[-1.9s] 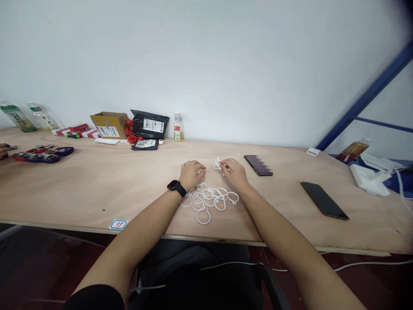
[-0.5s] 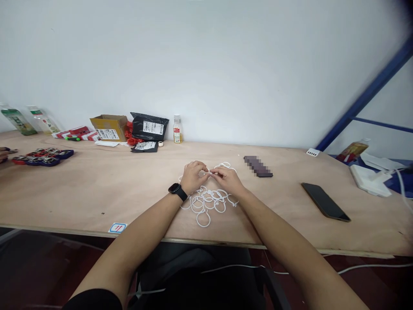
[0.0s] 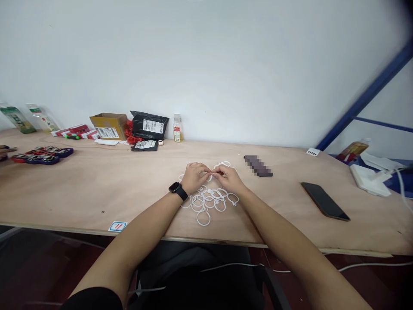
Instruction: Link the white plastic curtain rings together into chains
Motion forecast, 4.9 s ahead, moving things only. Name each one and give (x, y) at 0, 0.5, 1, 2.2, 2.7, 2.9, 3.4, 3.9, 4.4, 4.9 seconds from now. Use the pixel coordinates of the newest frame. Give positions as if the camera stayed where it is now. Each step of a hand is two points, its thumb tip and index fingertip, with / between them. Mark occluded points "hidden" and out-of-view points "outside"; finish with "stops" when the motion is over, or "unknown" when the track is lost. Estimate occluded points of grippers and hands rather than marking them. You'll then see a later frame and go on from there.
left hand: (211, 172)/(211, 173) (196, 176)/(197, 175) (205, 174)/(207, 174) (209, 171)/(210, 172) (205, 184)/(204, 184) (205, 177)/(206, 177) (211, 173)/(210, 174) (211, 171)/(212, 169) (199, 182)/(203, 182) (204, 174)/(207, 175)
right hand: (213, 173)/(211, 174) (222, 169)/(219, 167) (212, 176)/(206, 170) (213, 171)/(210, 172) (221, 167)/(220, 167) (213, 173)/(210, 171) (213, 173)/(209, 172) (214, 170)/(210, 171) (226, 165)/(224, 165) (211, 176)/(206, 173)

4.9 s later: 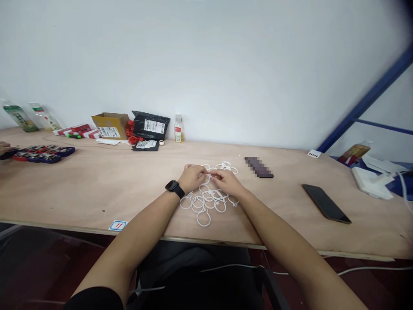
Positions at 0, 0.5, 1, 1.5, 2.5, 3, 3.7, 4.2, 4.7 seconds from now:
left hand: (204, 175)/(207, 176) (210, 176)/(213, 174) (193, 175)/(195, 173) (199, 175)/(200, 176) (203, 166)/(207, 165) (207, 167)/(206, 168) (205, 164)/(204, 166) (204, 184)/(207, 183) (204, 171)/(204, 172)
right hand: (212, 177)/(206, 173) (213, 175)/(210, 175) (224, 168)/(222, 165) (210, 178)/(207, 174) (218, 172)/(217, 164) (209, 180)/(211, 170) (216, 171)/(211, 170) (222, 168)/(217, 167) (217, 172)/(215, 166)

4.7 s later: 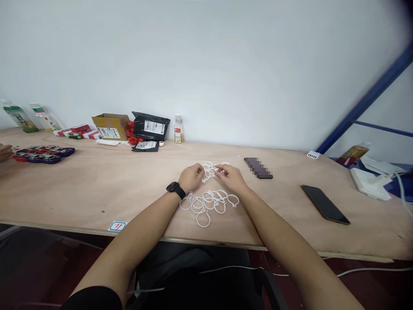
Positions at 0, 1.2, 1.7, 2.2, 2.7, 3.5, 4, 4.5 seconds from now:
white plastic curtain ring: hidden (184, 193) (187, 189) (208, 174) (210, 175) hidden hidden hidden
left hand: (203, 172)/(204, 173) (196, 180)/(193, 182) (190, 190)/(189, 188) (198, 171)/(206, 172) (209, 175)/(210, 174) (201, 169)/(202, 165) (208, 173)/(210, 172) (212, 176)/(215, 173)
right hand: (217, 173)/(214, 167) (225, 164)/(222, 164) (221, 167)/(218, 166) (213, 173)/(210, 169) (211, 175)/(208, 172) (220, 170)/(215, 167) (212, 174)/(207, 170) (213, 174)/(212, 175)

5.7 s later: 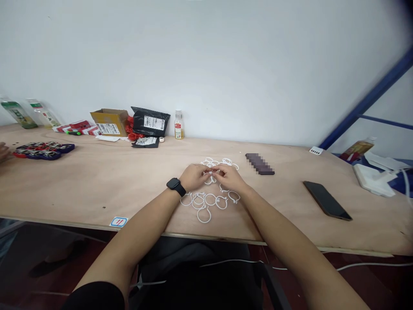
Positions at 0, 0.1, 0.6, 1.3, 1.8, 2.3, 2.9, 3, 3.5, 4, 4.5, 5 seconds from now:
white plastic curtain ring: (224, 188) (224, 188) (224, 188) (224, 188) (224, 188) (224, 188) (224, 188) (224, 188) (224, 188) (224, 188) (223, 187) (211, 167)
white plastic curtain ring: hidden hidden (206, 180) (204, 187) (204, 187) (204, 187) (205, 187) (206, 185) (211, 172) (210, 175) hidden hidden
left hand: (211, 174)/(212, 174) (211, 174)/(213, 173) (211, 173)/(214, 170) (212, 170)/(213, 171) (211, 170)/(212, 170) (213, 170)/(211, 172) (204, 184)/(206, 184) (204, 181)/(206, 182) (212, 170)/(212, 169) (212, 170)/(211, 173) (216, 186)/(224, 185) (211, 171)/(211, 172)
right hand: (213, 173)/(209, 170) (214, 173)/(210, 170) (216, 172)/(215, 172) (215, 169)/(213, 168) (214, 169)/(211, 171) (215, 168)/(212, 170) (224, 164)/(222, 161) (222, 165)/(220, 163) (213, 170)/(210, 168) (213, 170)/(210, 170) (223, 165)/(220, 162) (217, 170)/(213, 167)

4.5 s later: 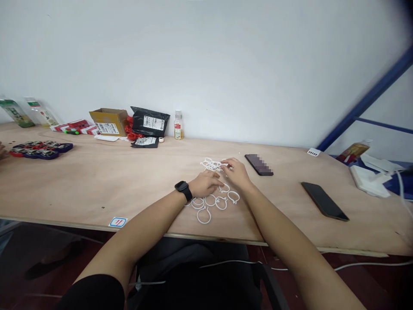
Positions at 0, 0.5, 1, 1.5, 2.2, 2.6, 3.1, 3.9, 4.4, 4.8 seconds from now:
white plastic curtain ring: (233, 196) (233, 196) (233, 196) (233, 196) (220, 177) (215, 172) (213, 172) (215, 170) hidden hidden
white plastic curtain ring: (221, 203) (221, 203) (221, 203) (221, 203) (221, 203) (221, 203) (221, 203) (221, 203) (212, 179) (212, 176)
white plastic curtain ring: (224, 188) (212, 168) (213, 171) (216, 167) hidden hidden hidden hidden hidden hidden
left hand: (216, 186)/(224, 186) (211, 172)/(210, 173) (214, 172)/(215, 169) (215, 174)/(215, 169) (215, 173)/(215, 169) (215, 173)/(215, 172) (213, 171)/(214, 171) (214, 175)/(215, 173) (211, 176)/(212, 177) (214, 172)/(213, 169)
right hand: (222, 166)/(220, 163) (216, 170)/(212, 168) (215, 171)/(210, 170) (221, 167)/(216, 164) (223, 176)/(223, 177) (216, 171)/(214, 168) (215, 171)/(211, 169) (219, 167)/(213, 164) (216, 170)/(212, 168) (215, 170)/(212, 167)

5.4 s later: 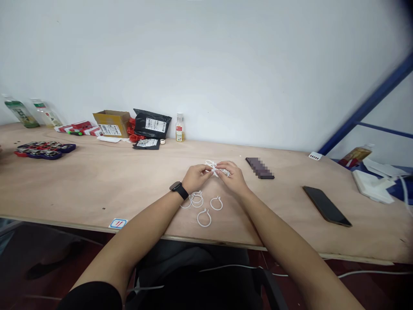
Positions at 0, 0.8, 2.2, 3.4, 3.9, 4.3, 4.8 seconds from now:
white plastic curtain ring: (216, 203) (216, 203) (211, 177) hidden hidden hidden hidden
white plastic curtain ring: (196, 196) (196, 196) (196, 196) (202, 188) (209, 179) (210, 178) (212, 172)
left hand: (213, 172)/(214, 170) (213, 170)/(214, 169) (214, 173)/(215, 176) (203, 185)/(204, 186) (210, 174)/(211, 174) (213, 176)/(212, 177) (209, 174)/(211, 173)
right hand: (217, 170)/(214, 168) (216, 170)/(215, 163) (215, 173)/(214, 173) (211, 180)/(207, 178) (213, 176)/(208, 173) (213, 175)/(212, 176) (217, 171)/(215, 172)

